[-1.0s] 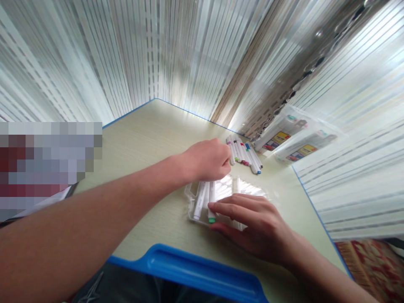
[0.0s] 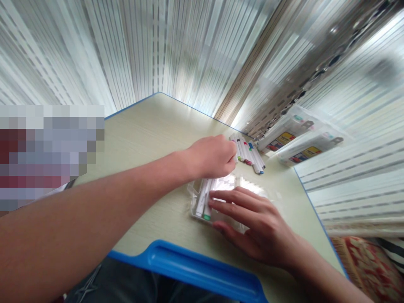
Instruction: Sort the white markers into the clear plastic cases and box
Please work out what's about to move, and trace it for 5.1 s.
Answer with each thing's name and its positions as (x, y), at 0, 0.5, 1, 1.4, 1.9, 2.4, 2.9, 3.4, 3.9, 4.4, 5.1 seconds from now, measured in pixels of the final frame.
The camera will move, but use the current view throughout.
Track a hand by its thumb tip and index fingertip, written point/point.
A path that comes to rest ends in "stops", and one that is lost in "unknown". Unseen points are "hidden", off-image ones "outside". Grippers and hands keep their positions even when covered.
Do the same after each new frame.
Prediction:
white marker with purple band: (234, 150) (234, 150) (234, 150) (234, 150) (234, 150) (234, 150) (234, 150) (233, 146) (250, 142) (244, 151) (247, 140)
left hand: (232, 159)/(225, 163) (232, 159)/(225, 164) (233, 160)/(222, 167) (233, 160)/(223, 167) (233, 159)/(219, 166) (234, 158)/(219, 166) (230, 140)/(220, 149) (222, 133)/(213, 145) (237, 135)/(231, 137) (264, 151)/(253, 154) (266, 133)/(254, 133)
right hand: (218, 224)/(208, 209) (220, 222)/(211, 211) (217, 231)/(209, 214) (217, 231)/(208, 204) (217, 229)/(208, 202) (215, 227)/(207, 199) (242, 176)/(240, 174) (234, 156)/(234, 158) (255, 160)/(255, 171) (248, 176)/(255, 184) (265, 163)/(258, 157)

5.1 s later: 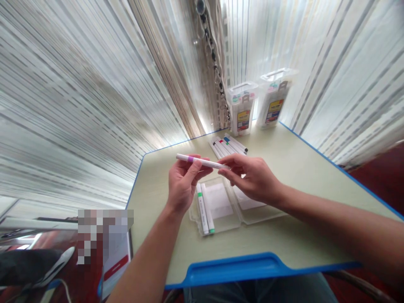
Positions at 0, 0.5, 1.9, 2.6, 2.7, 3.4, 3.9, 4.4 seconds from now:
white marker with purple band: (202, 162) (210, 157) (209, 155) (210, 153) (210, 153) (207, 152) (208, 154) (209, 156)
left hand: (201, 160)/(200, 158) (191, 156)/(195, 159) (188, 157)/(190, 157) (189, 158)/(189, 156) (189, 158)/(189, 156) (188, 153)/(189, 154) (182, 153)/(189, 155) (186, 157)/(188, 157)
right hand: (220, 173)/(218, 167) (231, 149)/(226, 152) (232, 147)/(230, 148) (233, 147)/(231, 148) (233, 147)/(231, 148) (232, 150)/(225, 147) (230, 148)/(227, 148) (232, 147)/(228, 154)

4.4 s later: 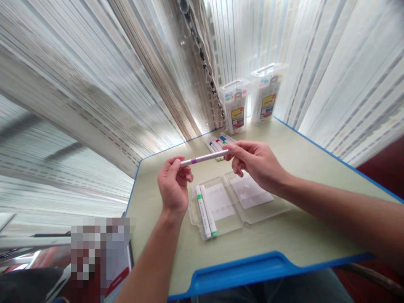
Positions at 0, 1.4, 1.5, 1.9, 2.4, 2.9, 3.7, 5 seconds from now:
white marker with purple band: (205, 157) (212, 156) (212, 156) (212, 155) (211, 157) (210, 159) (210, 161) (212, 173)
left hand: (181, 160)/(183, 160) (192, 163)/(200, 159) (190, 162)/(199, 157) (187, 162)/(196, 157) (193, 164)/(196, 160) (193, 163)/(195, 165) (185, 167)/(194, 166) (202, 172)/(211, 173)
right hand: (226, 146)/(224, 154) (228, 139)/(230, 150) (228, 139)/(230, 150) (229, 139)/(230, 150) (230, 140)/(231, 152) (229, 144)/(229, 154) (227, 146)/(228, 155) (220, 160)/(223, 171)

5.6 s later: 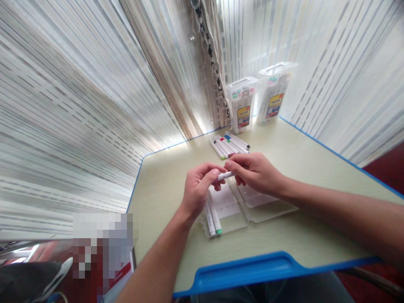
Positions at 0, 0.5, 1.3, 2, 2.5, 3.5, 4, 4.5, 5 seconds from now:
white marker with purple band: (224, 175) (220, 166) (219, 170) (213, 169) (213, 167) (215, 166) (215, 167) (222, 169) (224, 171)
left hand: (221, 171)/(227, 174) (211, 164)/(216, 168) (209, 164)/(213, 169) (202, 159)/(209, 170) (200, 156)/(201, 162) (202, 157)/(205, 163) (201, 156)/(207, 166) (222, 165)/(217, 168) (227, 168)/(220, 170)
right hand: (225, 164)/(230, 178) (229, 151)/(230, 163) (230, 157)/(231, 167) (229, 163)/(230, 168) (228, 167)/(229, 163) (227, 167)/(229, 163) (228, 168)/(231, 166) (226, 173)/(233, 169) (225, 177)/(230, 171)

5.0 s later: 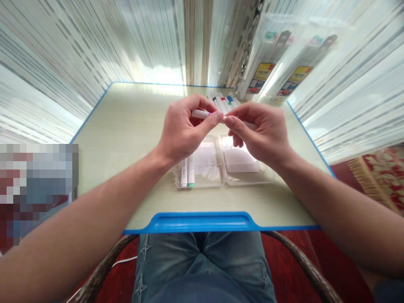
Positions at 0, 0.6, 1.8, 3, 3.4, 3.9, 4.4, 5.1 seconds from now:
white marker with purple band: (223, 119) (228, 105) (219, 105) (217, 97) (217, 98) (217, 97) (219, 92) (223, 92)
left hand: (228, 115)/(216, 118) (210, 102)/(217, 111) (195, 96)/(199, 106) (177, 88)/(189, 91) (186, 94)/(191, 95) (190, 102)/(191, 93) (194, 94)/(194, 92) (196, 85)/(196, 94)
right hand: (224, 122)/(228, 124) (254, 91)/(244, 102) (244, 110)/(242, 103) (248, 99)/(247, 101) (248, 98)/(245, 100) (248, 98)/(245, 98) (250, 95)/(245, 96) (250, 96)/(250, 88)

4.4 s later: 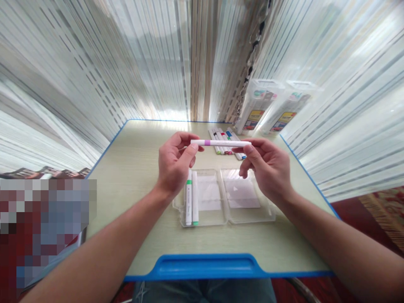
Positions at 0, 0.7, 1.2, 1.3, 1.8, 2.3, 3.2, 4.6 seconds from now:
left hand: (200, 146)/(200, 143) (202, 141)/(202, 145) (204, 149)/(201, 141) (205, 149)/(201, 142) (206, 149)/(202, 143) (207, 147)/(203, 149) (207, 151)/(203, 145) (201, 147)/(201, 144)
right hand: (246, 147)/(243, 145) (246, 148)/(246, 141) (246, 148)/(245, 141) (245, 148)/(244, 141) (243, 150)/(241, 145) (241, 153)/(240, 144) (241, 153)/(244, 145) (240, 152)/(235, 149)

